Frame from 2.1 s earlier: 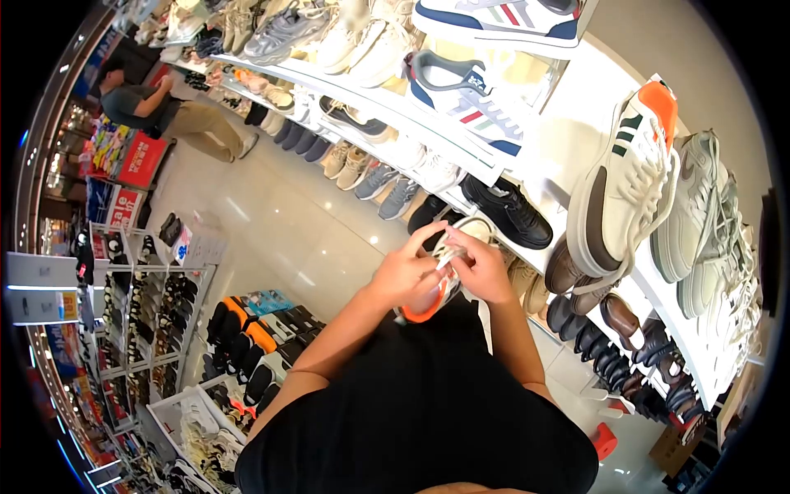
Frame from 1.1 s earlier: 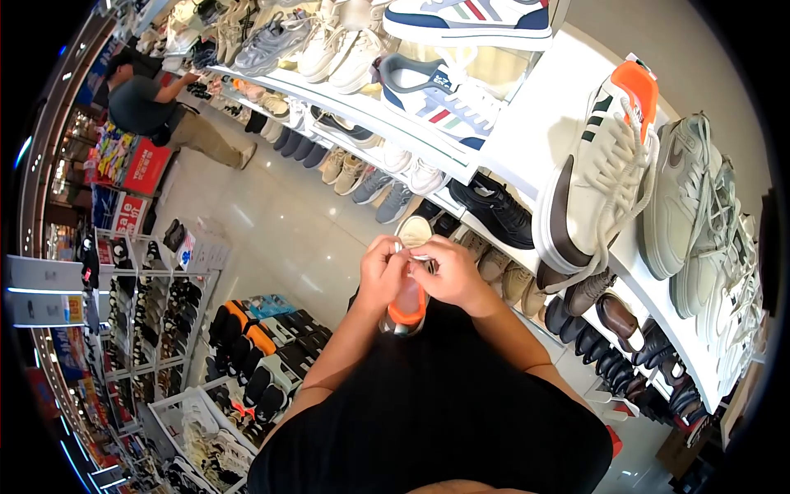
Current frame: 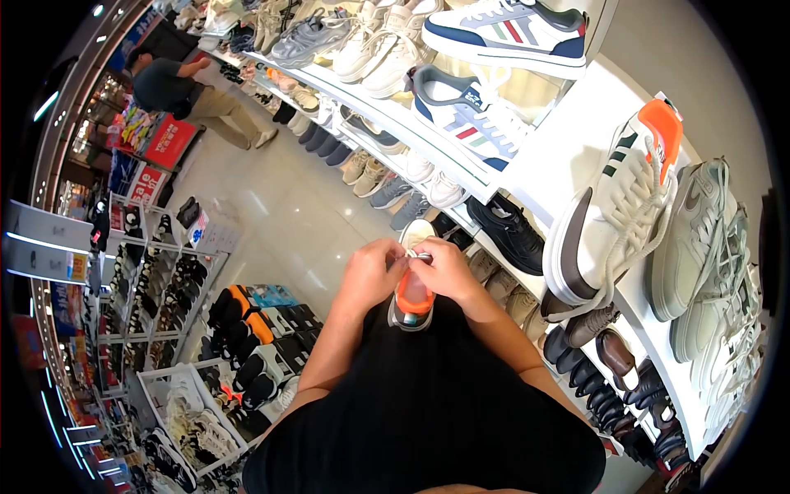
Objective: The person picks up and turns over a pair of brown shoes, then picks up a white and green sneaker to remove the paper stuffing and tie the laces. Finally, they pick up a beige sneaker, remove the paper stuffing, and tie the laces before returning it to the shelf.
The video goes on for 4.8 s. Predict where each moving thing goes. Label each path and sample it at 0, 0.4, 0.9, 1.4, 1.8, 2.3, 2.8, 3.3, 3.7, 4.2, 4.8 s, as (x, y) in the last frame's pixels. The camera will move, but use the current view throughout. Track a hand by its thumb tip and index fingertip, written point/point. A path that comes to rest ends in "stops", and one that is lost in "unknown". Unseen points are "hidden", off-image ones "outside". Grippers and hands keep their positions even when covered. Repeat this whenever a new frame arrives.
white sneaker with green stripes and orange collar: (415, 272) (411, 266) (421, 268) (431, 270) (441, 278) (440, 276) (449, 271) (454, 273) stops
left hand: (402, 259)/(400, 250) (402, 249)/(401, 250) (409, 254)/(406, 265) (423, 260)/(424, 265) (431, 270)/(435, 266) (437, 258)/(439, 260) (453, 252)/(453, 255) (458, 253)/(455, 252) (455, 256)/(452, 257) (449, 255)/(455, 256) (455, 261)/(462, 255)
right hand: (413, 260)/(414, 253) (409, 256)/(410, 250) (429, 259)/(429, 250) (432, 275)/(434, 274) (439, 278)/(433, 272) (446, 263)/(446, 265) (460, 256)/(457, 251) (460, 260)/(463, 256) stops

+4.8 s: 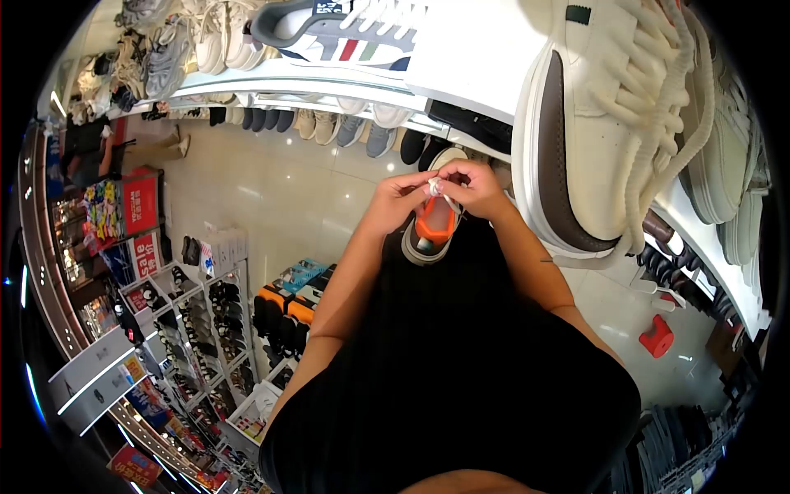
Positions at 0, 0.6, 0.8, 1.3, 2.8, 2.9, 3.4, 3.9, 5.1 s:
white sneaker with green stripes and orange collar: (436, 207) (437, 208) (433, 207) (419, 208) (267, 207) (266, 198) (256, 163) (438, 7) outside
white sneaker with green stripes and orange collar: (605, 117) (605, 117) (605, 117) (605, 117) (605, 117) (605, 117) (605, 117) (605, 117) (369, 210)
left hand: (430, 187)/(436, 175) (426, 183)/(431, 183) (412, 185)/(419, 186) (390, 189)/(395, 190) (254, 217)/(282, 166) (224, 214)/(256, 161) (219, 267)/(230, 122) (381, 70)/outside (180, 377)/(309, 226)
right hand: (437, 184)/(441, 180) (435, 188)/(441, 186) (428, 197)/(430, 187) (413, 199)/(411, 191) (254, 278)/(254, 249) (246, 320)/(240, 267) (283, 293)/(262, 298) (413, 255)/(467, 321) (336, 437)/(379, 401)

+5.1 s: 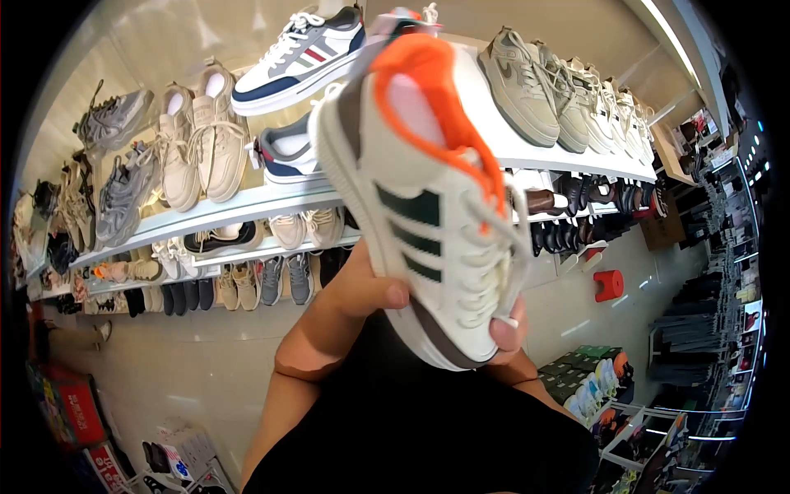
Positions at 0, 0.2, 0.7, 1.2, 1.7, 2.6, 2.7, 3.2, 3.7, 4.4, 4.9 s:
white sneaker with green stripes and orange collar: (426, 204) (319, 278) (291, 362) (304, 367) (439, 361) (444, 383) (441, 380) (419, 369) (403, 370) (388, 372) (393, 372)
left hand: (406, 295)/(429, 186) (295, 352)/(335, 259) (301, 401)/(284, 354) (329, 397)/(299, 370) (433, 390)/(413, 372) (454, 389)/(446, 390) (454, 389)/(446, 391) (429, 371)/(425, 370) (395, 376)/(399, 373) (389, 376)/(389, 378) (397, 379)/(401, 367)
right hand: (508, 335)/(505, 269) (424, 430)/(397, 357) (312, 385)/(285, 338) (346, 364)/(341, 359) (457, 378)/(455, 378) (471, 371)/(471, 367) (459, 370)/(456, 365) (425, 356)/(422, 348) (428, 379)/(424, 371) (395, 382)/(403, 365) (399, 377)/(396, 370)

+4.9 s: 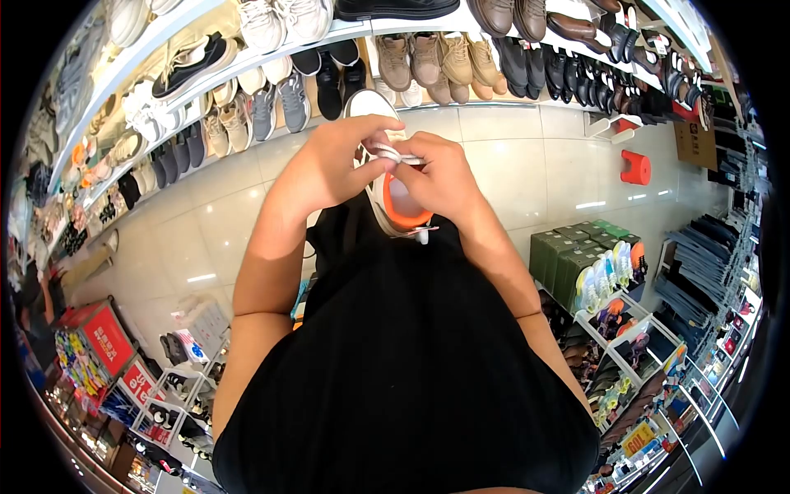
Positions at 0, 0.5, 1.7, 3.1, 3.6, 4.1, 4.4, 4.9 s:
white sneaker with green stripes and orange collar: (388, 163) (398, 159) (450, 156) (490, 192) (471, 193) (465, 169) (460, 157) (453, 146)
left hand: (390, 160)/(396, 141) (387, 138)/(383, 122) (445, 159)/(443, 142) (486, 185)/(475, 174) (458, 181)/(450, 175) (471, 163)/(471, 143) (466, 149)/(479, 133) (464, 151)/(467, 145)
right hand: (395, 164)/(391, 153) (398, 153)/(397, 145) (459, 161)/(449, 149) (493, 187)/(488, 181) (471, 180)/(475, 172) (481, 165)/(478, 151) (479, 156)/(474, 144) (474, 158)/(476, 147)

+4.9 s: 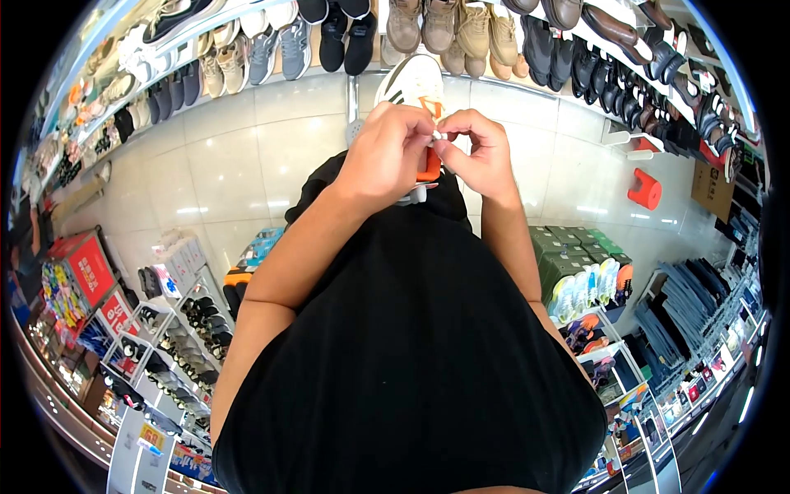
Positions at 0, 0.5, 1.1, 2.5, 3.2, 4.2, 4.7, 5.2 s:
white sneaker with green stripes and orange collar: (409, 126) (417, 136) (429, 159) (535, 215) (557, 78) hidden hidden hidden
left hand: (422, 134)/(422, 128) (417, 139)/(405, 140) (438, 168)/(445, 136) (534, 277)/(547, 273) (582, 124)/(630, 71) unknown
right hand: (435, 143)/(440, 130) (429, 142)/(435, 136) (442, 157)/(444, 156) (582, 166)/(598, 134) (597, 182)/(602, 122) unknown

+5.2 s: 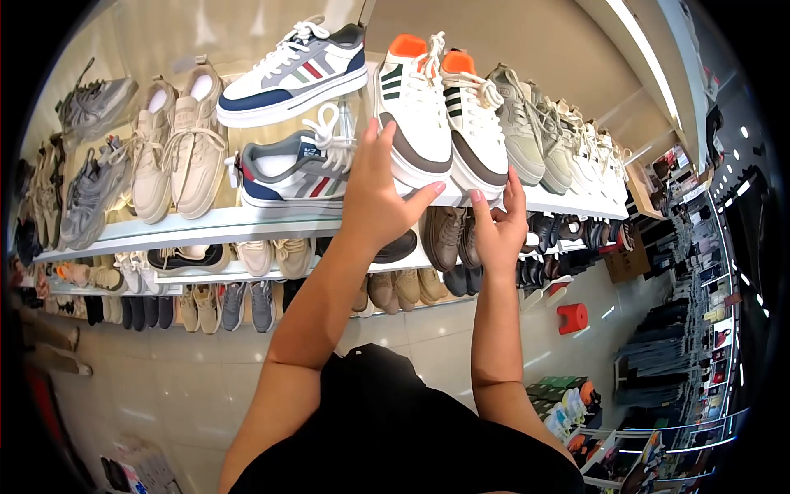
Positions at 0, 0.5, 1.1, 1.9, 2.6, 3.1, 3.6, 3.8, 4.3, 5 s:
left hand: (440, 188)/(394, 124) (430, 189)/(384, 125) (254, 236)/(230, 224) (253, 241)/(228, 227) (252, 260)/(225, 235) (250, 281)/(222, 237) (244, 278)/(217, 243) (227, 288)/(213, 250) (215, 280)/(220, 251) (163, 340)/(175, 327)
right hand: (475, 193)/(510, 168) (468, 186)/(503, 166) (469, 187)/(502, 172) (405, 325)/(413, 306) (383, 409)/(392, 392) (339, 429)/(343, 410) (307, 412)/(316, 395) (273, 414)/(281, 395) (202, 372)/(213, 354) (152, 350)/(155, 329)

